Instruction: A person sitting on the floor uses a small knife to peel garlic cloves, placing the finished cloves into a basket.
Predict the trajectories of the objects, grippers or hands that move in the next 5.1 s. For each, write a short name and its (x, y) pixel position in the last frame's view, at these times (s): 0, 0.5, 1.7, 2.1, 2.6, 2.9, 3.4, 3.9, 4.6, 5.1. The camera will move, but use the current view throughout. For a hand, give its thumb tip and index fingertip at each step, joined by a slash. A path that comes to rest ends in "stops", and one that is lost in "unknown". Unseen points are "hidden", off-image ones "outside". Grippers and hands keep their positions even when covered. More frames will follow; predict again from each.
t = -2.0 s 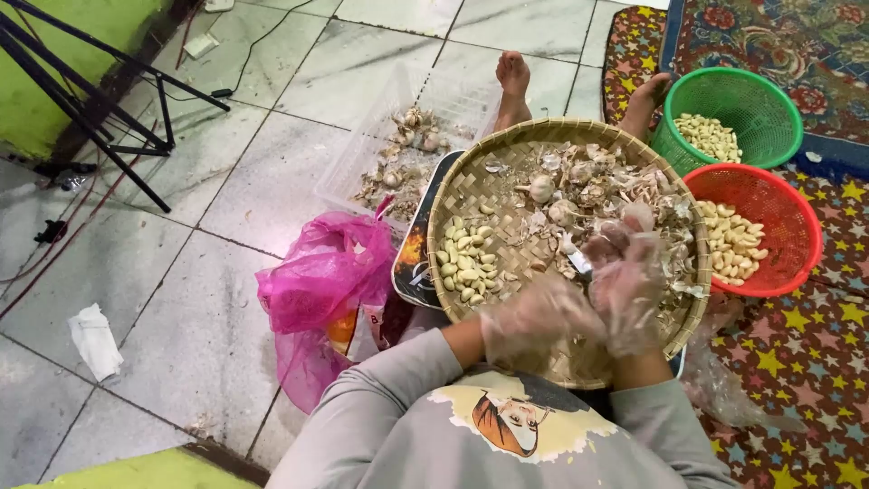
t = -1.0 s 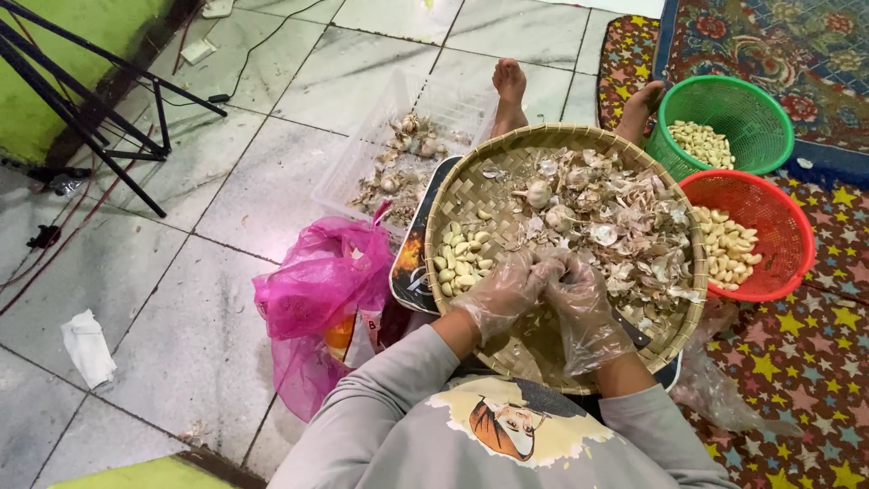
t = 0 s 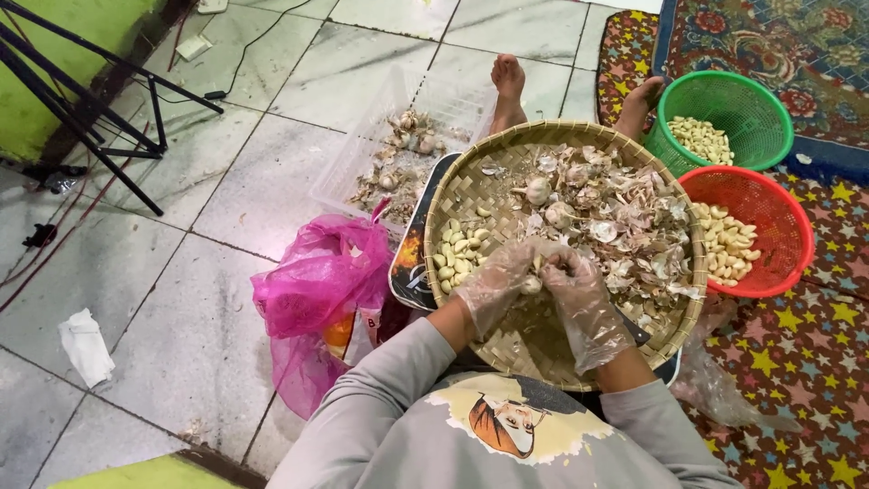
left hand: (538, 252)/(553, 257) (546, 250)/(564, 247) (538, 246)/(531, 252) (544, 257)/(545, 246) (538, 262)/(541, 271) (539, 264)/(547, 275) (530, 248)/(544, 262) (553, 262)/(546, 248) (553, 263)/(552, 250) (571, 276)/(563, 247)
right hand: (537, 274)/(541, 268) (541, 265)/(539, 247) (537, 256)/(555, 258) (558, 265)/(559, 259) (543, 263)/(549, 249) (532, 274)/(550, 252) (530, 278)/(557, 262) (553, 265)/(551, 263) (543, 270)/(554, 255) (555, 264)/(558, 253)

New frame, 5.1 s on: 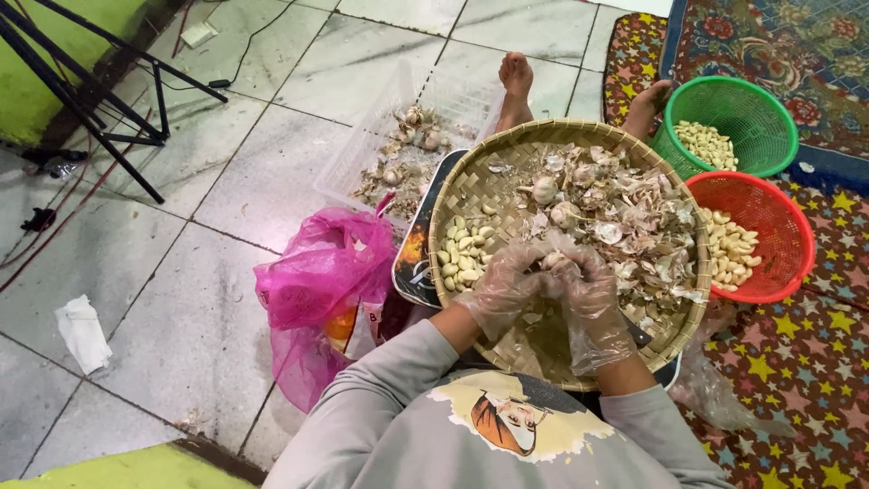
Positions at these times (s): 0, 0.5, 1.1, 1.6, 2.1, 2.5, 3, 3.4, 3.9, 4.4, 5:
garlic bulb: (551, 264) (546, 266) (546, 266) (549, 271) (549, 276) (543, 278) (543, 277) (541, 279) (539, 281) (537, 273) (550, 277)
left hand: (577, 276)/(570, 247) (549, 258)/(552, 246) (544, 273)/(555, 258) (548, 275)/(563, 266) (545, 268)/(561, 262) (557, 261)/(556, 275) (568, 253)/(552, 274) (553, 267)/(566, 265) (566, 262)/(558, 269) (557, 243)/(556, 270) (556, 272)/(552, 288)
right hand: (559, 264)/(562, 253) (541, 269)/(552, 251) (546, 266)/(557, 256) (534, 278)/(547, 258) (529, 285)/(536, 261) (537, 268)/(548, 260) (541, 261)/(549, 254) (539, 273)/(544, 252) (539, 267)/(545, 283) (534, 276)/(545, 275) (540, 274)/(547, 276)

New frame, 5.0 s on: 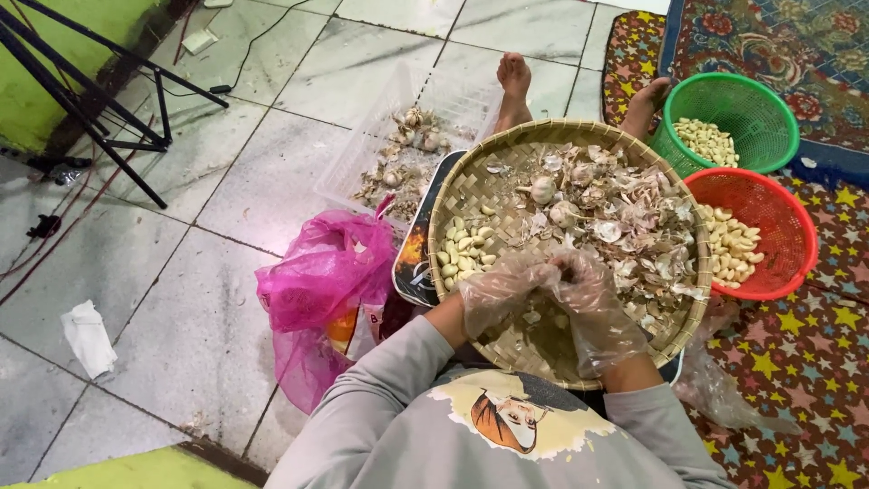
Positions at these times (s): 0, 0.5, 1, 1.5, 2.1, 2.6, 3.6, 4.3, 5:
small black-handled knife: (605, 297) (605, 297) (605, 297) (605, 297) (605, 297) (605, 297) (605, 297) (605, 297) (606, 279)
left hand: (554, 271)/(551, 287) (562, 294)/(565, 284) (562, 283)/(556, 275) (540, 285)/(560, 271) (553, 276)/(553, 269) (560, 271)/(555, 271) (556, 274)/(554, 266) (526, 251)/(534, 242) (545, 267)/(546, 256)
right hand: (539, 272)/(546, 274) (530, 292)/(528, 280) (539, 280)/(548, 262) (538, 275)/(535, 268) (560, 261)/(553, 254) (541, 261)/(540, 262) (560, 262)/(569, 254) (549, 303)/(536, 275) (603, 301)/(613, 284)

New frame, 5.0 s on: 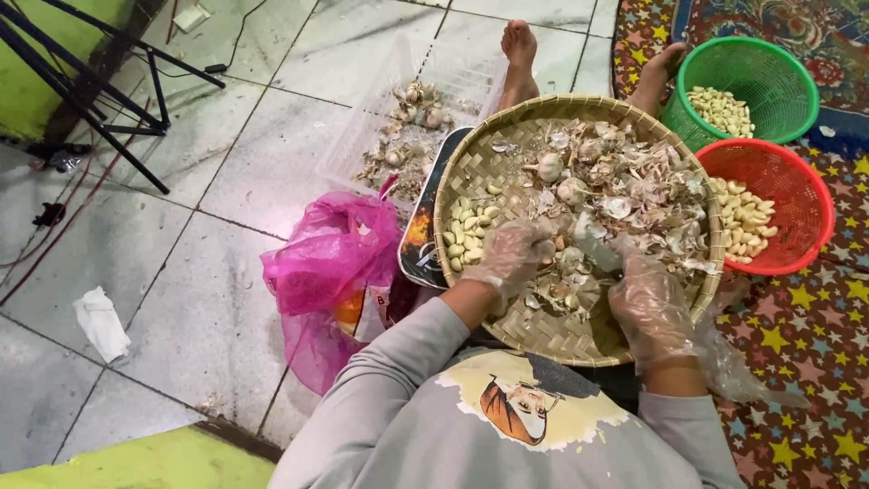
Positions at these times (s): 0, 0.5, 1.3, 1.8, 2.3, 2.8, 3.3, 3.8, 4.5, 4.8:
small black-handled knife: (614, 265) (624, 248) (632, 257) (621, 254) (616, 246) (597, 255) (560, 256) (563, 254) (574, 253) (588, 258)
garlic clove: hidden hidden hidden hidden hidden (563, 231) (551, 249) (551, 252) (561, 253) (562, 251)
left hand: (550, 251)/(550, 239) (556, 258)/(559, 249) (555, 254)/(566, 251) (557, 251)/(546, 260) (561, 244)/(558, 247) (557, 224)/(558, 223) (563, 240)/(567, 233) (553, 267)/(561, 256) (569, 245)/(570, 248) (569, 229)/(573, 232)
right hand: (610, 285)/(620, 266) (597, 268)/(632, 248) (621, 275)/(611, 239) (614, 247)/(621, 222) (601, 243)/(613, 221) (593, 256)/(589, 252) (551, 266)/(567, 229) (566, 261)/(569, 239) (575, 266)/(569, 253) (594, 245)/(580, 258)

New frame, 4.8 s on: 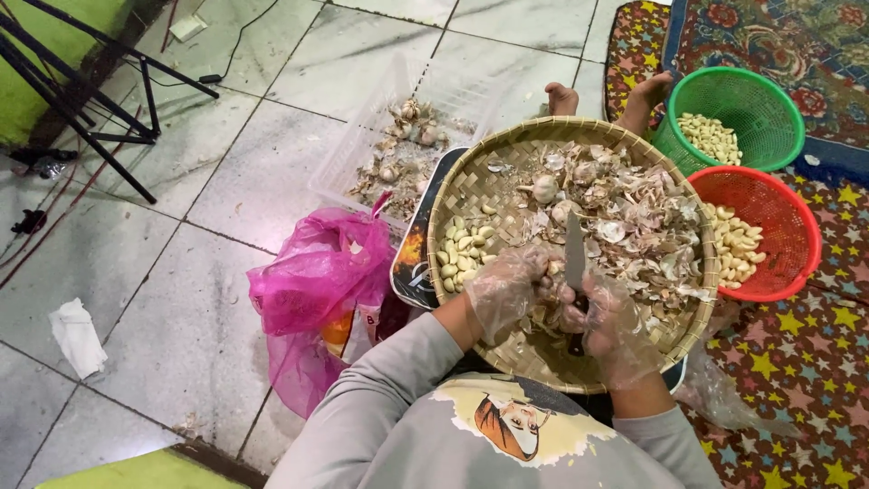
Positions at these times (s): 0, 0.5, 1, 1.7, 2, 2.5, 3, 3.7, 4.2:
small black-handled knife: (576, 278) (591, 269) (598, 276) (565, 279) (564, 275) (566, 272) (568, 276) (570, 279) (576, 279)
left hand: (558, 248)/(562, 251) (565, 276)/(569, 258) (564, 263)/(562, 253) (561, 269)/(557, 251) (564, 267)/(558, 251) (570, 262)/(564, 251) (561, 262)/(562, 254) (571, 275)/(562, 257) (568, 266)/(561, 250)
right hand: (582, 264)/(569, 276) (592, 272)/(593, 275) (588, 277)/(582, 268) (563, 284)/(563, 268) (572, 293)/(566, 272) (572, 289)/(564, 267) (577, 278)/(572, 279) (574, 285)/(570, 281) (593, 282)/(590, 293)

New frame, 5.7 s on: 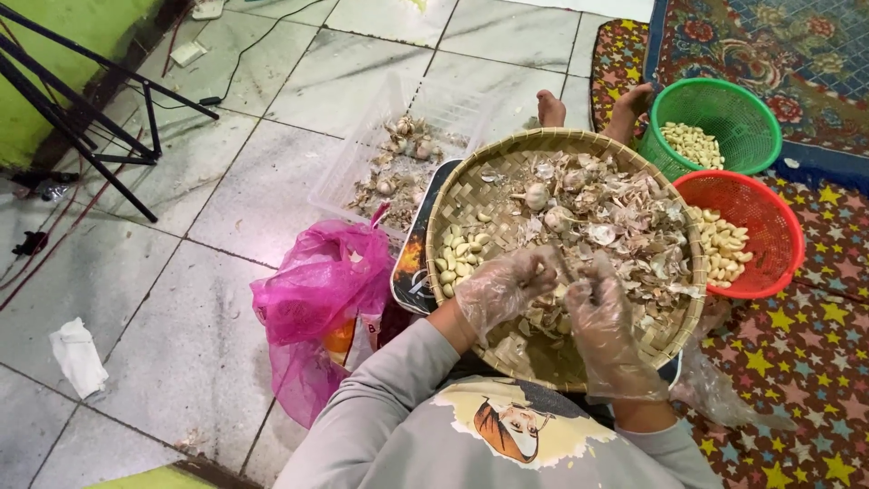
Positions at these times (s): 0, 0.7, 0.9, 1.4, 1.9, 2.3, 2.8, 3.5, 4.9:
small black-handled knife: (570, 281) (549, 282) (549, 280) (562, 281) (549, 280) (554, 279) (603, 275) (609, 272) (569, 278)
garlic clove: (546, 269) (529, 267) (529, 266) (540, 264) (534, 265) (539, 270) (544, 261) hidden hidden
left hand: (548, 277)/(550, 265) (537, 261)/(533, 261) (540, 261)/(535, 260) (545, 261)/(543, 252) (545, 258)/(537, 253) (545, 265)/(543, 252) (543, 248)/(542, 251) (476, 248)/(474, 245) (557, 254)/(554, 258)
right hand: (573, 287)/(576, 267) (551, 293)/(551, 258) (548, 290)/(551, 259) (568, 285)/(568, 293) (544, 292)/(549, 259) (554, 288)/(554, 265) (592, 273)/(602, 250) (598, 276)/(606, 259) (571, 296)/(569, 284)

